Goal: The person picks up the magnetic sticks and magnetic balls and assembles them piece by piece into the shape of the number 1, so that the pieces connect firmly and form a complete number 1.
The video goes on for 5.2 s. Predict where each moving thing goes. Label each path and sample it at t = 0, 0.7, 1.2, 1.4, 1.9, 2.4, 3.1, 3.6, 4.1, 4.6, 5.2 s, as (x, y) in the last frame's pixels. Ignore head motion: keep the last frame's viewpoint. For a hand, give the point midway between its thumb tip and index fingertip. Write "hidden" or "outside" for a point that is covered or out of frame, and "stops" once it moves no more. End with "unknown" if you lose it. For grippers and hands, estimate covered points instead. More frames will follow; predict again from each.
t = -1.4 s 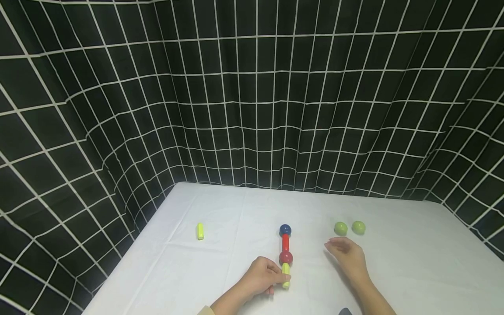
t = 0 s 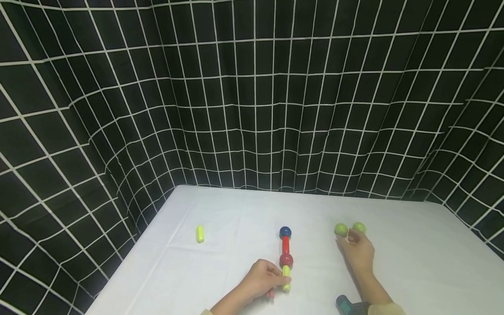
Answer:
chain of magnetic balls and sticks (blue, red, yellow): (286, 259) (286, 259) (286, 259) (286, 259) (286, 259) (286, 258) (286, 249) stops
green magnetic ball: (341, 230) (337, 228) (335, 230) (333, 231) (326, 241) (317, 257) (309, 272) (298, 280) (290, 285) (287, 284) (287, 282)
left hand: (293, 281) (293, 281) (293, 281) (293, 281) (293, 281) (292, 280) (293, 269) stops
right hand: (350, 233) (346, 228) (343, 229) (340, 230) (333, 242) (323, 259) (311, 273) (302, 283) (293, 288) (290, 287) (290, 284)

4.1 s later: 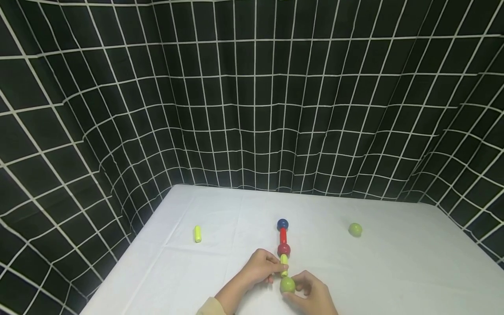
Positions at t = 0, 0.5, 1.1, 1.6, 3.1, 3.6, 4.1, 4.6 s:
left hand: (291, 269) (291, 269) (291, 268) (287, 265) (232, 251) (215, 247) (199, 240) (198, 233)

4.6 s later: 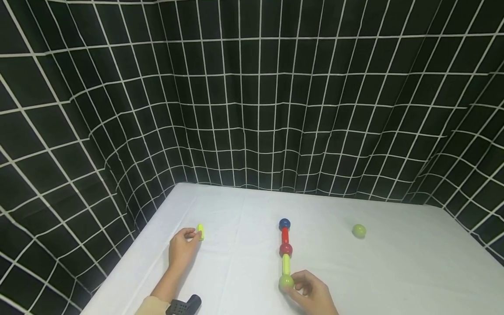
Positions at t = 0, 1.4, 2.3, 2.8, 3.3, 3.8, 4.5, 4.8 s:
yellow-green magnetic stick: (201, 232) (202, 232) (216, 245) (232, 262) (258, 284) (266, 291) (271, 297) (274, 300)
left hand: (201, 232) (206, 233) (221, 243) (239, 260) (265, 281) (271, 288) (277, 294) (280, 297)

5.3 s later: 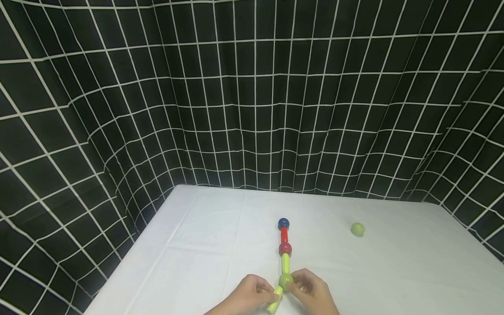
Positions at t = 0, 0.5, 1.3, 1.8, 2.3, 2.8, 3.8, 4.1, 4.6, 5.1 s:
yellow-green magnetic stick: (275, 299) (276, 299) (283, 302) stops
left hand: (282, 297) (283, 297) (291, 301) stops
right hand: (291, 281) (291, 281) (291, 282) (291, 281) (291, 282) (291, 281) (323, 263) (333, 258) (344, 247) (363, 234)

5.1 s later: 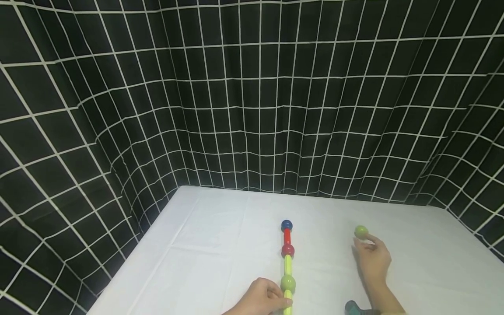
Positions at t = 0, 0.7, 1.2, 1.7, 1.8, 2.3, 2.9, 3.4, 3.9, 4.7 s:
green magnetic ball: (288, 283) (288, 283) (288, 283) (288, 283) (288, 283) (288, 283) (288, 279) (288, 277) (288, 275) (289, 271)
yellow-green magnetic stick: (288, 303) (288, 302) (288, 302) (288, 302) (288, 302) (289, 302) (288, 299) (288, 297) (288, 294) (288, 291)
green magnetic ball: (361, 232) (361, 231) (360, 231) (358, 231) (358, 231) (358, 231) (356, 233) (348, 241) (340, 248) (329, 264)
left hand: (294, 304) (293, 305) (293, 305) (293, 305) (294, 306) (294, 306) (294, 301) (294, 297) (295, 294) (295, 290)
right hand: (367, 237) (368, 229) (368, 230) (367, 232) (367, 232) (367, 232) (363, 233) (355, 241) (347, 248) (335, 263)

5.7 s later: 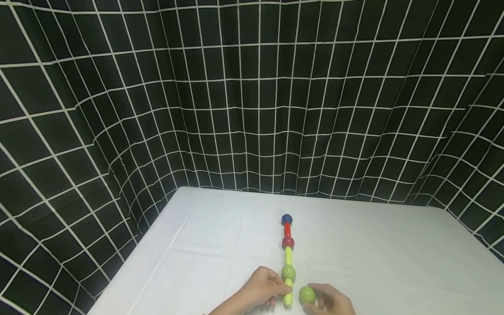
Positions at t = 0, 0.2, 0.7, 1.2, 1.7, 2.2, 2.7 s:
green magnetic ball: (307, 296) (305, 299) (299, 307) (292, 310) (287, 309) stops
right hand: (311, 299) (307, 303) (304, 311) outside (291, 314) unknown

